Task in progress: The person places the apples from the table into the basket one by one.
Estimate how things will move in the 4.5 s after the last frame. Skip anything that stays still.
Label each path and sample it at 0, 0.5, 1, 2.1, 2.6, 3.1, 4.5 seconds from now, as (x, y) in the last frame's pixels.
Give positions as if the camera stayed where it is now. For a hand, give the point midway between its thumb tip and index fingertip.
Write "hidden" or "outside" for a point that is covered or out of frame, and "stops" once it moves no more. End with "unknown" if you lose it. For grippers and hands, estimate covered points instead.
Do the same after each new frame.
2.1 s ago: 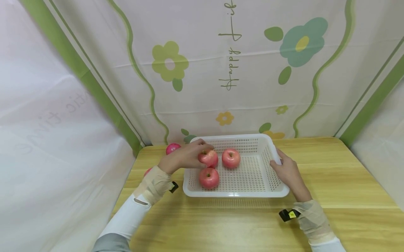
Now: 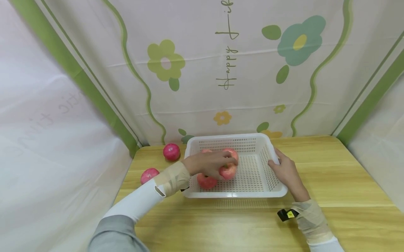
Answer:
light red apple: (228, 171) (231, 175) (232, 177) stops
left hand: (232, 175) (235, 179) (236, 181) (237, 183) (237, 182) (239, 176) (214, 159)

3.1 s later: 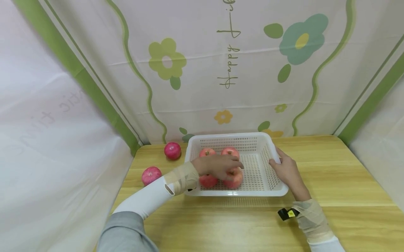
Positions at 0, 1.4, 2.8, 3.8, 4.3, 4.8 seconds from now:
left hand: (240, 175) (215, 158) (186, 148) (179, 146) stops

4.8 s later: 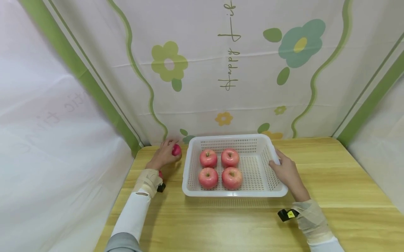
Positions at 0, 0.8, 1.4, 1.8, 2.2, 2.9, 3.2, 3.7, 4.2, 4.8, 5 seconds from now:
deep pink apple: (175, 150) (176, 151) (175, 151) (175, 150) (174, 149) (173, 147) (174, 147) (176, 147) (179, 146) (182, 146) (183, 146)
left hand: (178, 148) (177, 150) (177, 151) (176, 151) (175, 150) (176, 147) (177, 147) (179, 147) (182, 147) (185, 147) (186, 147)

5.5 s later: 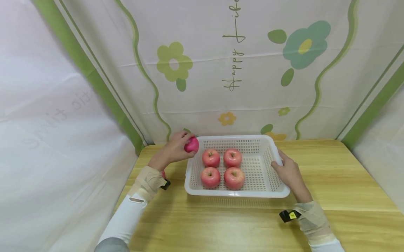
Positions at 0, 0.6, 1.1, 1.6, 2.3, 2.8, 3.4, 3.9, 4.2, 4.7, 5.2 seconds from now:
deep pink apple: (191, 145) (198, 145) (205, 144) (211, 144) (220, 143) (228, 143) (236, 144) (242, 145) (247, 147) (253, 149) (254, 151)
left hand: (194, 146) (201, 146) (208, 145) (214, 145) (225, 144) (233, 144) (240, 146) (247, 147) (250, 148) (257, 150) (259, 153)

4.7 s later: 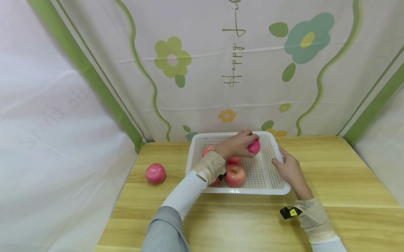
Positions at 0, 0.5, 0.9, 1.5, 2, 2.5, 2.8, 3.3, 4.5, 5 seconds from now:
deep pink apple: (253, 146) (255, 149) (256, 150) (257, 153) (258, 155) (258, 155) (258, 155) (257, 156) (253, 155) (253, 155)
left hand: (258, 148) (260, 150) (261, 152) (261, 155) (263, 157) (263, 157) (263, 157) (263, 157) (256, 151) (247, 149)

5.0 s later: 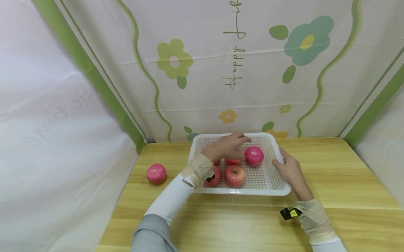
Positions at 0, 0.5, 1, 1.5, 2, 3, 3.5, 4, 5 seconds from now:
left hand: (248, 150) (239, 149) (232, 151) (222, 151) (214, 152) (196, 153) (188, 155) (180, 158) (165, 165)

